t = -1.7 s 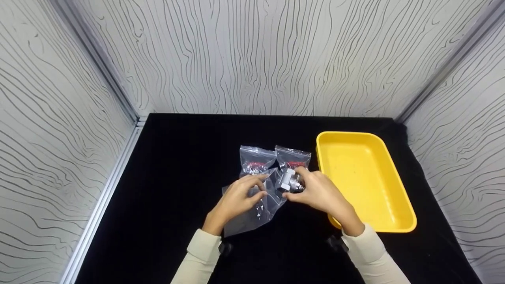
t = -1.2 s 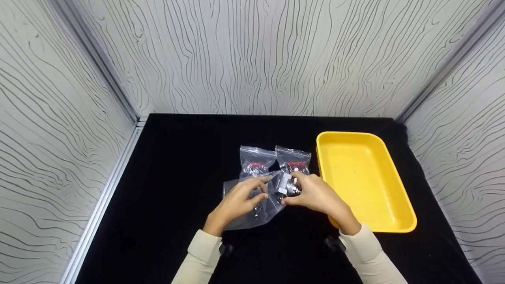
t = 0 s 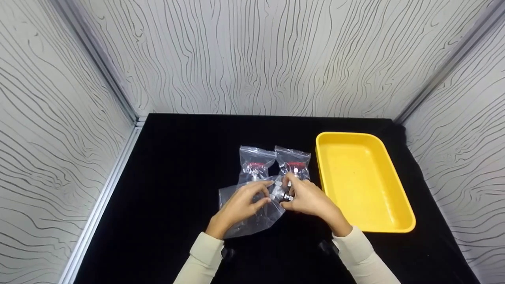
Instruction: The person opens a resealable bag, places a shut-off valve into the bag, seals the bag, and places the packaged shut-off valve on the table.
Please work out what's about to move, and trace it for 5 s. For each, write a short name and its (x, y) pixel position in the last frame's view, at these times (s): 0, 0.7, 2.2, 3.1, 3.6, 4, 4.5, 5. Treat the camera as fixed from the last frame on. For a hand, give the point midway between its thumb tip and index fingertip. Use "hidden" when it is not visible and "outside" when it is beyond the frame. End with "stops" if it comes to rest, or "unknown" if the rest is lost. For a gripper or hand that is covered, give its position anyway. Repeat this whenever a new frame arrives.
metal shut-off valve with red handwheel: (282, 192) (278, 195) (278, 201) (276, 205) stops
clear resealable plastic bag: (250, 207) (250, 210) (253, 219) (254, 221) (255, 229) (258, 233) stops
left hand: (275, 206) (278, 209) (277, 211) (279, 197) (275, 200) (272, 203) stops
right hand: (289, 202) (284, 208) (281, 205) (281, 209) (276, 214) (279, 214) (285, 213) (289, 215)

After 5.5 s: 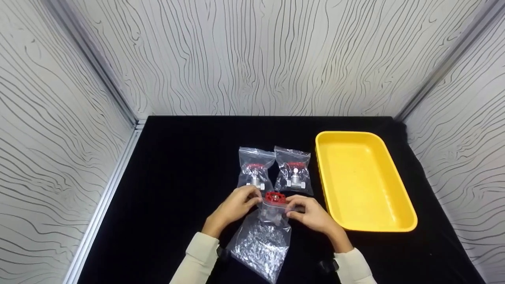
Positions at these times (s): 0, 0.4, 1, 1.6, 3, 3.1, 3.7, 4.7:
clear resealable plastic bag: (263, 238) (266, 237) (269, 226) (271, 217) (272, 202) (272, 198) stops
left hand: (268, 206) (266, 205) (263, 201) (263, 200) (259, 190) (259, 190) (259, 187) (258, 186)
right hand: (292, 220) (293, 215) (294, 207) (296, 200) (306, 191) (306, 191) (305, 188) (278, 191)

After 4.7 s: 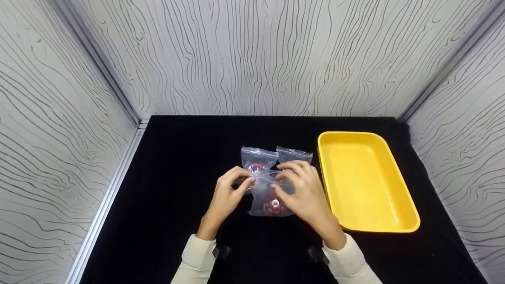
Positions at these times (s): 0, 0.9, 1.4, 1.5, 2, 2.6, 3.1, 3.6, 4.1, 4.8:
left hand: (260, 186) (262, 185) (262, 186) (262, 186) (260, 186) (261, 186) (265, 186) (267, 185) (266, 189) (270, 190)
right hand: (280, 190) (268, 181) (268, 186) (267, 185) (266, 184) (268, 185) (272, 185) (276, 185) stops

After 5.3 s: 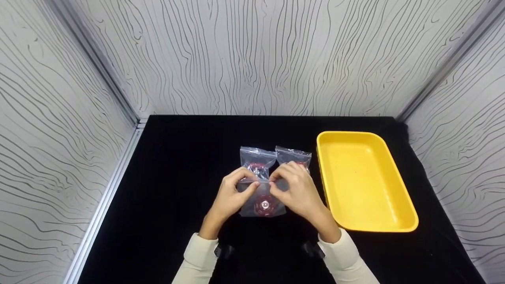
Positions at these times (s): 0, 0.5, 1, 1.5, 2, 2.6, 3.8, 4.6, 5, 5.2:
left hand: (264, 189) (266, 189) (263, 188) (263, 189) (262, 189) (263, 188) (261, 186) (254, 184) (259, 205) (262, 211)
right hand: (278, 188) (279, 188) (280, 188) (284, 188) (292, 188) (296, 186) (281, 203) (273, 207) stops

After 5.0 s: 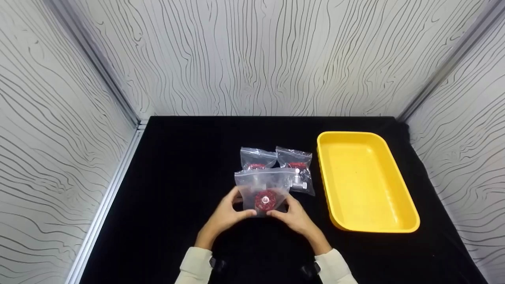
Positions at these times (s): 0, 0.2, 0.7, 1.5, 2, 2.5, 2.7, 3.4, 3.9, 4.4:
metal shut-off valve with red handwheel: (265, 202) (265, 202) (265, 202) (261, 204) (247, 201) (233, 193) (229, 192) (219, 188) stops
clear resealable plastic bag: (264, 192) (265, 192) (264, 190) (260, 190) (247, 183) (230, 175) (225, 172) (215, 169) (217, 170) (219, 173)
left hand: (259, 206) (262, 212) (261, 211) (258, 210) (244, 204) (231, 195) (227, 193) (217, 188) stops
right hand: (274, 207) (275, 206) (275, 210) (272, 210) (259, 204) (245, 197) (242, 195) (235, 191) stops

